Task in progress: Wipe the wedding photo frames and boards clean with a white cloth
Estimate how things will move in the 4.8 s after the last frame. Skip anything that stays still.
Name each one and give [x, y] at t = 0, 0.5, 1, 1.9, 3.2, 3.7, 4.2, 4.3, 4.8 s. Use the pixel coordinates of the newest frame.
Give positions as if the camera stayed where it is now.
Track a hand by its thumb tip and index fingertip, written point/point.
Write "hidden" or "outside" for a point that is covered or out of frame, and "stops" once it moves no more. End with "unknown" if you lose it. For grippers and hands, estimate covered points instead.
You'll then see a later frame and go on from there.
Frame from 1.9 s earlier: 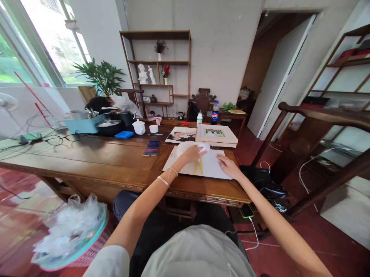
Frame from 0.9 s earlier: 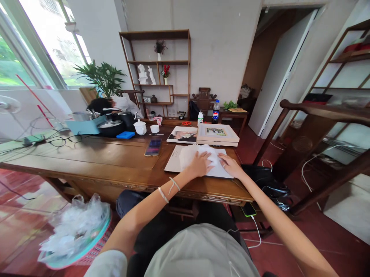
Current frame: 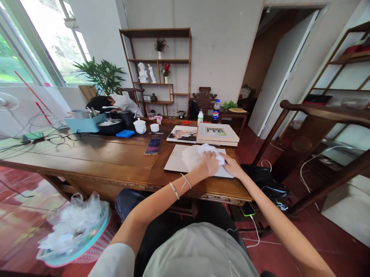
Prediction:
white cloth: [203, 156] [201, 161] [192, 158] [178, 152] [179, 150] [178, 161] [184, 148] [188, 151] [191, 152]
left hand: [219, 166]/[216, 163] [210, 177]/[211, 176] unknown

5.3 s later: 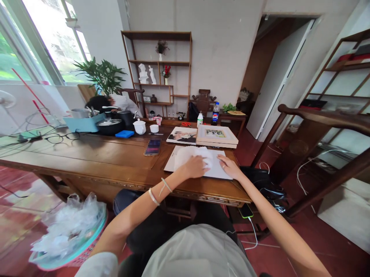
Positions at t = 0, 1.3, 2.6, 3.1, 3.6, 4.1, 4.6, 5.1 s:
white cloth: [193, 158] [202, 154] [196, 150] [175, 149] [177, 164] [179, 150] [178, 155] [186, 148]
left hand: [209, 170]/[206, 170] [217, 162]/[214, 159] [201, 154]/[206, 155] [186, 157]/[184, 157] [185, 179]/[180, 183] [191, 157]/[188, 158] [183, 164]/[180, 164] [193, 152]/[191, 152]

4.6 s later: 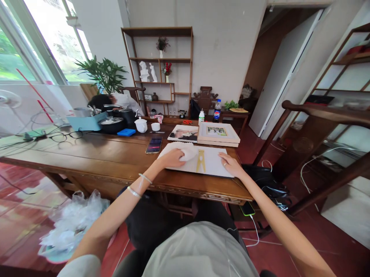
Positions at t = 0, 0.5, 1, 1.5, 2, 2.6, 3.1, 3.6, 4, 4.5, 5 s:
white cloth: [179, 152] [187, 146] [194, 147] [200, 153] [201, 156] [206, 169] [208, 149] [194, 151] [178, 150] [181, 154] [180, 149]
left hand: [184, 162]/[181, 161] [194, 150]/[192, 149] [202, 151]/[201, 152] [210, 163]/[210, 161] [214, 169]/[214, 166] [226, 188]/[223, 182] [219, 154]/[221, 151] [204, 151]/[209, 153] [184, 160]/[182, 161] [194, 164]/[190, 166] [192, 157]/[187, 159]

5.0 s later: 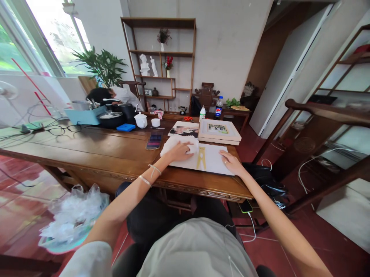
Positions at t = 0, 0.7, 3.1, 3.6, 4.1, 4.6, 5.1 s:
white cloth: [180, 146] [179, 151] hidden [202, 152] [205, 167] [176, 147] [177, 156]

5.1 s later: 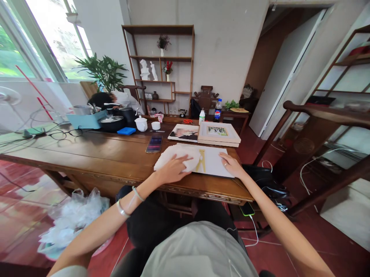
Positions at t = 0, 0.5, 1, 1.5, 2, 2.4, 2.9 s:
white cloth: [177, 159] [178, 149] [178, 161] [182, 149] [181, 156] [190, 155] hidden
left hand: [189, 172]/[184, 174] [192, 159]/[187, 160] [193, 176]/[184, 178] [198, 156]/[193, 159] [190, 165]/[193, 164] [200, 164]/[202, 164] unknown

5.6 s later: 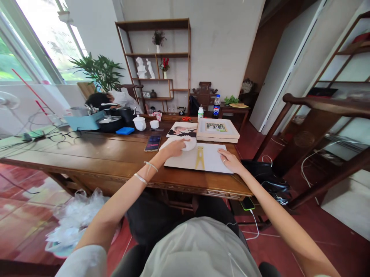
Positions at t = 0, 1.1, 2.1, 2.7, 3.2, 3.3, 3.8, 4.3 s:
white cloth: hidden [178, 146] [179, 153] [187, 149] [188, 157] [188, 151] [200, 147] [201, 151]

